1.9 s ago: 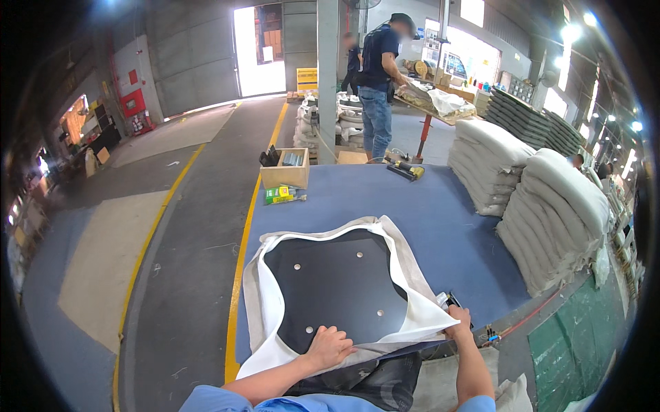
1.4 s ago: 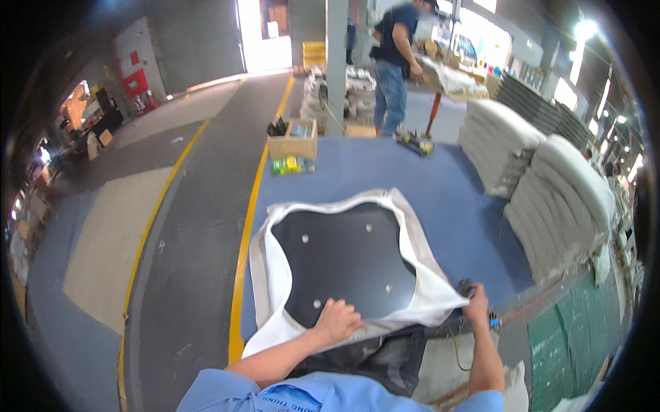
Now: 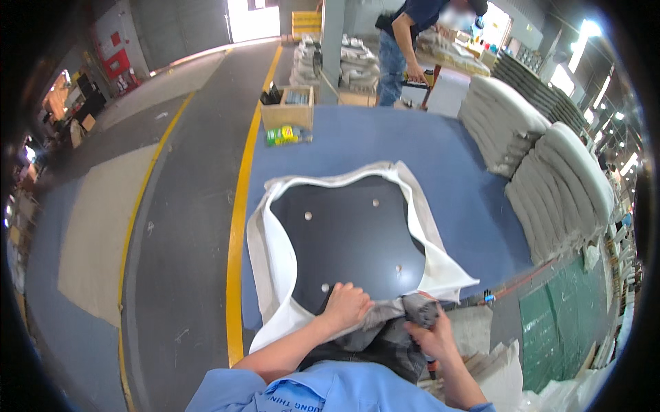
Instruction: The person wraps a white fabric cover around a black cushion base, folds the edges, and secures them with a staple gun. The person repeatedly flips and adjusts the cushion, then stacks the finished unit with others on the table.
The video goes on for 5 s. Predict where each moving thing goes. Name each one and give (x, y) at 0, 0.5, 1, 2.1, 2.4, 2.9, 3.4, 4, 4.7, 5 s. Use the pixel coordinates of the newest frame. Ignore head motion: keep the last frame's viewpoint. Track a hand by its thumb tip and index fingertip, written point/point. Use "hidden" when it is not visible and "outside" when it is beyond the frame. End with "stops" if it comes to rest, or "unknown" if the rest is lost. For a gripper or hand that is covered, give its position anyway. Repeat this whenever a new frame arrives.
black-based cushion with white fabric cover: (345, 247) (355, 247) (357, 243) (311, 216) (378, 217) (434, 270) (457, 269) (446, 272) (466, 267) (471, 245)
silver pneumatic staple gun: (422, 314) (477, 255) (466, 271) stops
left hand: (372, 304)/(361, 307) (277, 274)/(274, 269) (252, 253)/(242, 248) (239, 116)/(239, 119) (364, 127)/(372, 112) (412, 197)/(422, 184) (410, 273)/(439, 263) (395, 265)/(418, 183) (439, 260)/(443, 206) (522, 114)/(494, 120)
right hand: (406, 327)/(418, 297) (468, 260)/(482, 238) (435, 258)/(441, 248) (320, 297)/(333, 292) (344, 301)/(338, 300) (480, 143)/(444, 161) (475, 160)/(453, 192) (456, 186)/(434, 201) (476, 196)/(447, 208) (469, 214)/(443, 216)

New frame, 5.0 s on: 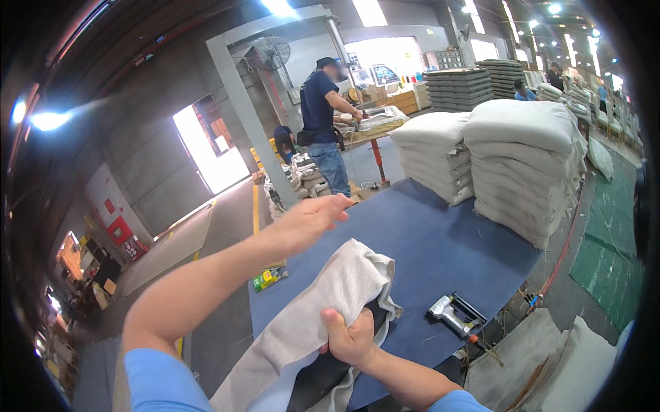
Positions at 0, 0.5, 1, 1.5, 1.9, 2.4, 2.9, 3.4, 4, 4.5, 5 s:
black-based cushion with white fabric cover: (309, 335) (322, 312) (315, 293) (308, 297) (303, 297) (291, 294) (288, 293) (288, 303) (307, 290) (292, 300) (294, 309)
left hand: (343, 196)/(350, 206) (368, 281)/(357, 213) (298, 210)/(336, 225) (316, 238)/(331, 234) (292, 232)/(318, 231) (285, 243)/(305, 240) (283, 244)/(302, 226) (301, 258)/(289, 211) (307, 284)/(307, 244) (279, 242)/(300, 237) (281, 294)/(271, 251)
right hand: (324, 309)/(317, 316) (321, 328)/(316, 318) (307, 343)/(302, 337) (305, 358)/(298, 351) (306, 357)/(301, 342) (293, 345)/(284, 337) (297, 345)/(288, 336) (296, 344)/(290, 332) (300, 355)/(288, 342) (307, 366)/(293, 351) (293, 369)/(276, 360)

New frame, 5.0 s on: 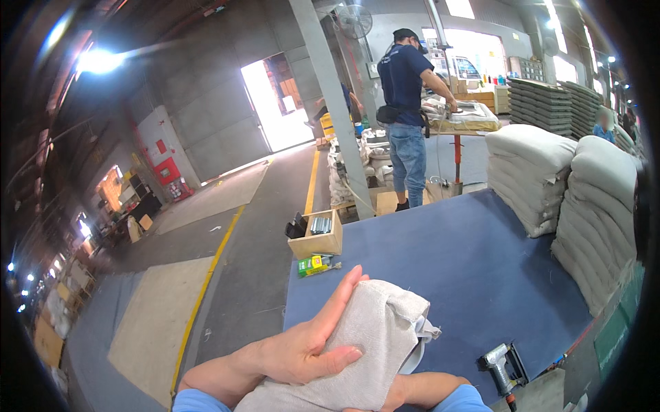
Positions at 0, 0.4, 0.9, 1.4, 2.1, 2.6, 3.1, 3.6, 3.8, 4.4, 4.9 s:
black-based cushion with white fabric cover: (361, 355) (339, 399) outside outside outside outside outside outside outside (262, 408) outside
silver pneumatic staple gun: (502, 369) (502, 369) (502, 369) (502, 369) (502, 369) (502, 369) (502, 369) (505, 357) (504, 355) (505, 335) (325, 409)
left hand: (360, 352)/(352, 271) outside/(304, 347) outside/(261, 367) outside/(256, 383) outside/(275, 379) outside/(269, 387) outside/(206, 385) outside/(209, 384) outside/(210, 378) (244, 369)/(239, 328) (249, 373)/(239, 325)
right hand: (330, 411)/(314, 399) outside outside outside (286, 403)/(290, 354) outside/(261, 379) (500, 356)/(506, 356) (505, 377)/(512, 369) (502, 368)/(509, 359) (491, 350)/(500, 325) outside/(297, 382)

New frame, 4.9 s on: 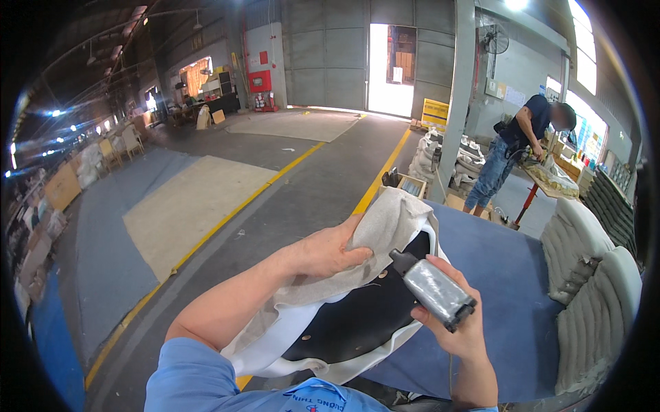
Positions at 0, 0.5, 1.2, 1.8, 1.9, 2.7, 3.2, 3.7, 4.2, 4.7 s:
black-based cushion with white fabric cover: (342, 297) (341, 297) (339, 295) (325, 294) (328, 295) (309, 259) (412, 270) (420, 332) (431, 321) (430, 327)
silver pneumatic staple gun: (433, 291) (405, 283) (416, 299) (471, 361) stops
left hand: (367, 254)/(367, 216) (365, 257)/(372, 216) (352, 260)/(357, 217) (249, 287)/(250, 255) (252, 289)/(254, 257) (243, 292)/(241, 274) (358, 337)/(363, 327) (420, 268)/(440, 231) (455, 293)/(475, 279) (463, 284)/(466, 280)
right hand: (411, 315)/(429, 260) (390, 304)/(403, 254) (414, 318)/(429, 274) (463, 363)/(478, 344) (458, 352)/(472, 328) (406, 277)/(394, 272) (492, 200)/(470, 195) (438, 273)/(426, 258) (516, 302)/(525, 260) (526, 301)/(519, 260)

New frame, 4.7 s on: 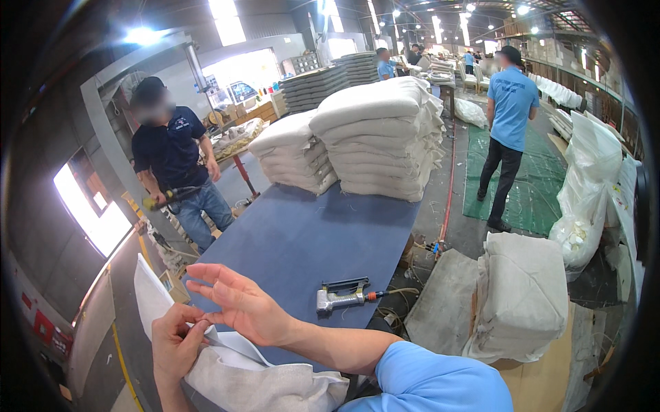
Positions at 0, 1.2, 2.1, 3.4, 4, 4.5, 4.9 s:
black-based cushion with white fabric cover: (232, 366) (244, 344) (243, 335) (245, 345) (248, 345) (250, 360) (256, 363)
left hand: (203, 323)/(200, 319) (212, 283)/(216, 282) (196, 346)/(201, 303) (207, 376)/(182, 354) (203, 357)/(182, 316) (233, 347)/(213, 329) (234, 352)/(210, 341)
right hand: (218, 284)/(193, 268) (302, 404)/(309, 354) (303, 395)/(307, 355) (285, 326)/(258, 303) (295, 327)/(274, 304) (301, 325)/(283, 305) (300, 327)/(287, 309)

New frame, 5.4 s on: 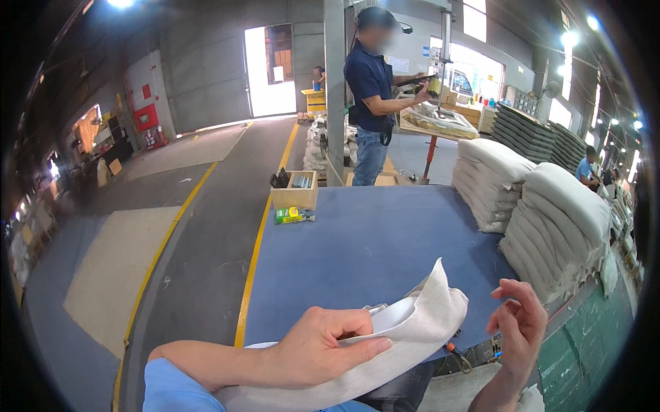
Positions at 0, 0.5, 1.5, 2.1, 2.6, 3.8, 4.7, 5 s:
black-based cushion with white fabric cover: (361, 355) (340, 369) (338, 378) (327, 360) (306, 359) (310, 351) (375, 336) (371, 347)
left hand: (384, 348)/(364, 355) (391, 362)/(362, 368) (432, 350)/(405, 344) (413, 358)/(391, 351) (398, 331)/(387, 344) (396, 339)/(350, 348) (356, 325)/(352, 344) (357, 329)/(360, 344)
right hand: (496, 316)/(497, 286) (404, 366)/(396, 346) (421, 384)/(420, 381) (367, 390)/(360, 376) (316, 382)/(318, 374) (304, 371)/(314, 363) (346, 393)/(360, 360) (471, 343)/(475, 292)

